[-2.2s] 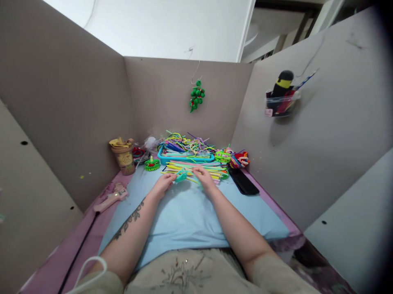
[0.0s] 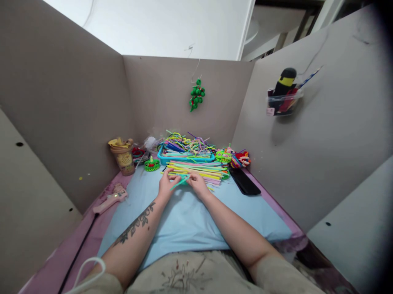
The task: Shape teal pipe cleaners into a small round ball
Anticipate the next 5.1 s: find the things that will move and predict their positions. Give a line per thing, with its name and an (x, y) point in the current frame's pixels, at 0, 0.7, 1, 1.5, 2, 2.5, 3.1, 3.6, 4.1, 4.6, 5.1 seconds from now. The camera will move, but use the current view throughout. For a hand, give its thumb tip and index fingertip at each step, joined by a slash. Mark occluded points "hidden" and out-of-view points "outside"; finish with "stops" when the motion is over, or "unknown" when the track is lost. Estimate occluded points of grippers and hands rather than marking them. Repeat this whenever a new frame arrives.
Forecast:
left hand: (180, 178)/(174, 170) (183, 180)/(175, 175) (182, 180)/(177, 175) (183, 177)/(182, 177) (172, 173)/(171, 175) (181, 176)/(178, 183) (180, 174)/(178, 181) (180, 174)/(175, 179) (180, 175)/(177, 178) (180, 175)/(179, 175) (180, 175)/(179, 175)

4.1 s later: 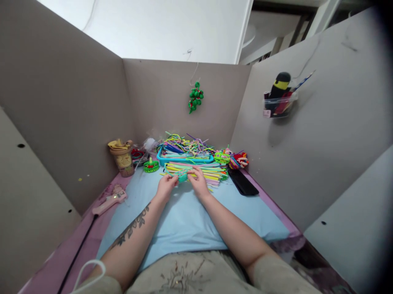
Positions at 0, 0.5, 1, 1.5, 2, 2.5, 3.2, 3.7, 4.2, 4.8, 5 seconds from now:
left hand: (179, 175)/(176, 179) (179, 176)/(178, 176) (179, 176)/(178, 176) (181, 179)/(179, 178) (183, 181)/(180, 180) (179, 177)/(177, 179) (174, 183)/(178, 181) (175, 182)/(178, 182) (178, 181)/(181, 178) stops
right hand: (188, 176)/(188, 174) (185, 174)/(186, 179) (186, 175)/(188, 178) (184, 182)/(185, 178) (181, 182)/(182, 181) (182, 182)/(182, 182) (185, 180)/(185, 180) (184, 182)/(186, 179) (184, 184)/(181, 178) (185, 182)/(188, 176) (186, 181)/(186, 178)

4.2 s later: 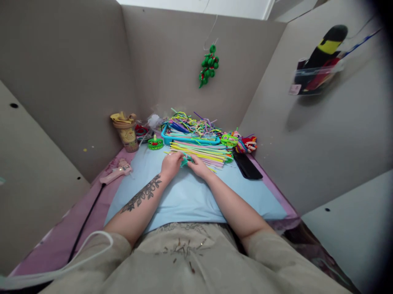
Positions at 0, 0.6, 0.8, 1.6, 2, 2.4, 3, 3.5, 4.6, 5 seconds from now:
right hand: (187, 163)/(184, 157) (188, 161)/(192, 156) (189, 160)/(190, 157) (208, 150)/(209, 151) (200, 151)/(197, 151) (187, 164)/(188, 164) (188, 162)/(186, 164) (190, 162)/(190, 159) (191, 158)/(193, 158) (193, 155)/(194, 156)

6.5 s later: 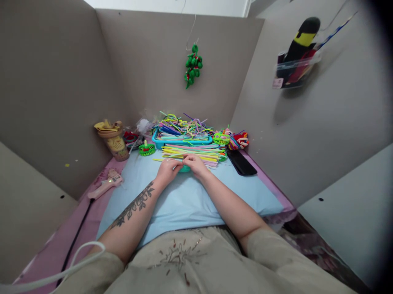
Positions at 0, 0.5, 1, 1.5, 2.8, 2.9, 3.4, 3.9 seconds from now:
teal pipe cleaner ball: (185, 167) (179, 163) (177, 161) (180, 166) (179, 161) (178, 161) (178, 160) (178, 157)
left hand: (182, 166)/(184, 167) (174, 161)/(174, 162) (175, 160)/(169, 158) (178, 165)/(178, 164) (176, 162)/(178, 158) (177, 162)/(177, 158) (175, 160)/(175, 161) (180, 163)/(175, 153)
right hand: (183, 161)/(184, 164) (182, 160)/(181, 156) (181, 163)/(180, 156) (180, 163)/(181, 166) (180, 161)/(181, 164) (180, 161)/(181, 164) (179, 162)/(181, 166) (183, 158)/(186, 160)

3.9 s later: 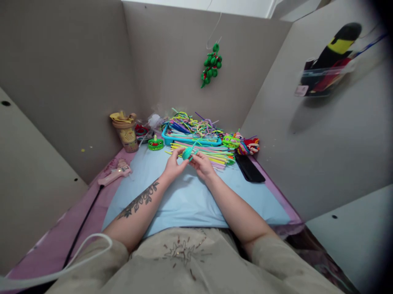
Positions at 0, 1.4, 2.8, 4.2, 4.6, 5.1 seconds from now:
left hand: (188, 160)/(185, 150) (188, 158)/(188, 157) (188, 163)/(185, 159) (187, 156)/(183, 157) (178, 152)/(174, 151) (183, 159)/(183, 158)

